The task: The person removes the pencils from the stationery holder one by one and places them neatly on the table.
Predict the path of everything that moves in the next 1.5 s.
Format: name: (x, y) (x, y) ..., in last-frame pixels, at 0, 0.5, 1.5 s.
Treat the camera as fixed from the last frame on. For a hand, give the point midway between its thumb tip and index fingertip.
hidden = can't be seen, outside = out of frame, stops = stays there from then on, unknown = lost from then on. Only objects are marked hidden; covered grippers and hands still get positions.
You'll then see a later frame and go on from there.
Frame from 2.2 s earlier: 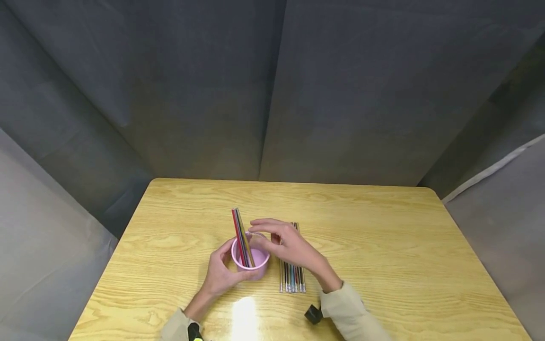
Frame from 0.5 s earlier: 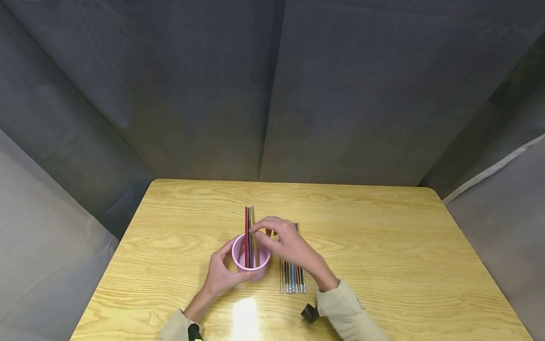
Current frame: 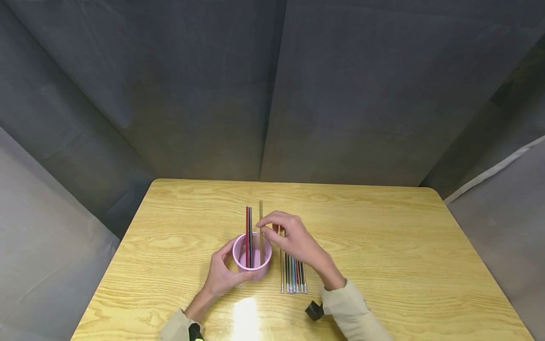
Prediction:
yellow pencil: (261, 233) (266, 229) (277, 222)
right hand: (268, 228) (273, 222) (286, 214)

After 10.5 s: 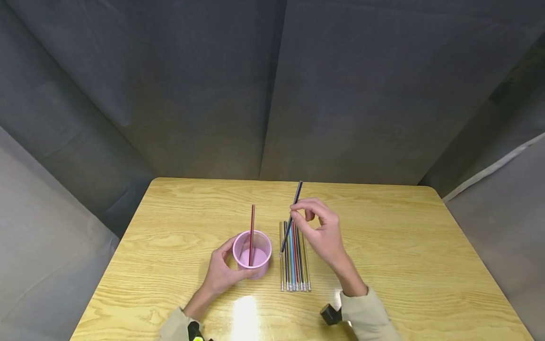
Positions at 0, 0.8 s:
dark blue pencil: (291, 218) (308, 236)
right hand: (299, 211) (313, 220)

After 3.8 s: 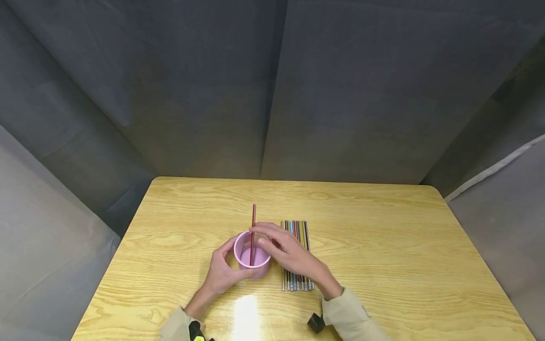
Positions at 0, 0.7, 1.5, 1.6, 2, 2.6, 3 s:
red pencil: (253, 236) (254, 236) (258, 237) (260, 236) (265, 234) (278, 225) (288, 218)
right hand: (263, 234) (264, 234) (268, 235) (269, 233) (273, 231) (289, 221) (301, 214)

